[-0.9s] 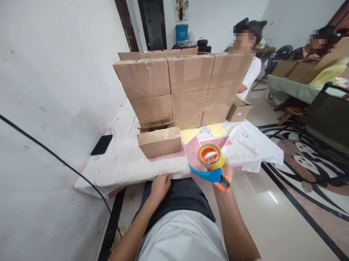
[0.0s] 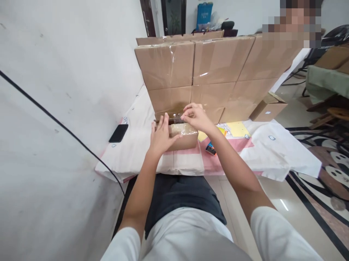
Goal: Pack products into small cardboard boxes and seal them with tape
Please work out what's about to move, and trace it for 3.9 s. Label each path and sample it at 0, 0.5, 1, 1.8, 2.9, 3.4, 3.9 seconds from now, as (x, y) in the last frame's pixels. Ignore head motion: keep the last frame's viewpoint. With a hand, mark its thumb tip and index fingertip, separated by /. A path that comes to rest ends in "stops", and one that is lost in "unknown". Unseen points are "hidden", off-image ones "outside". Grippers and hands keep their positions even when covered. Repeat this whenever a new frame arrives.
small cardboard box: (177, 135) (177, 133) (176, 133) (187, 136) (274, 122) stops
small cardboard box: hidden hidden hidden hidden hidden (159, 91) (129, 105)
left hand: (179, 137)/(165, 117) (177, 141)/(177, 129) (176, 140)/(171, 125) (158, 155)/(152, 146) (154, 146)/(156, 148) (150, 124)/(152, 126) (140, 118)/(128, 114)
right hand: (180, 119)/(182, 122) (175, 118)/(176, 116) unknown

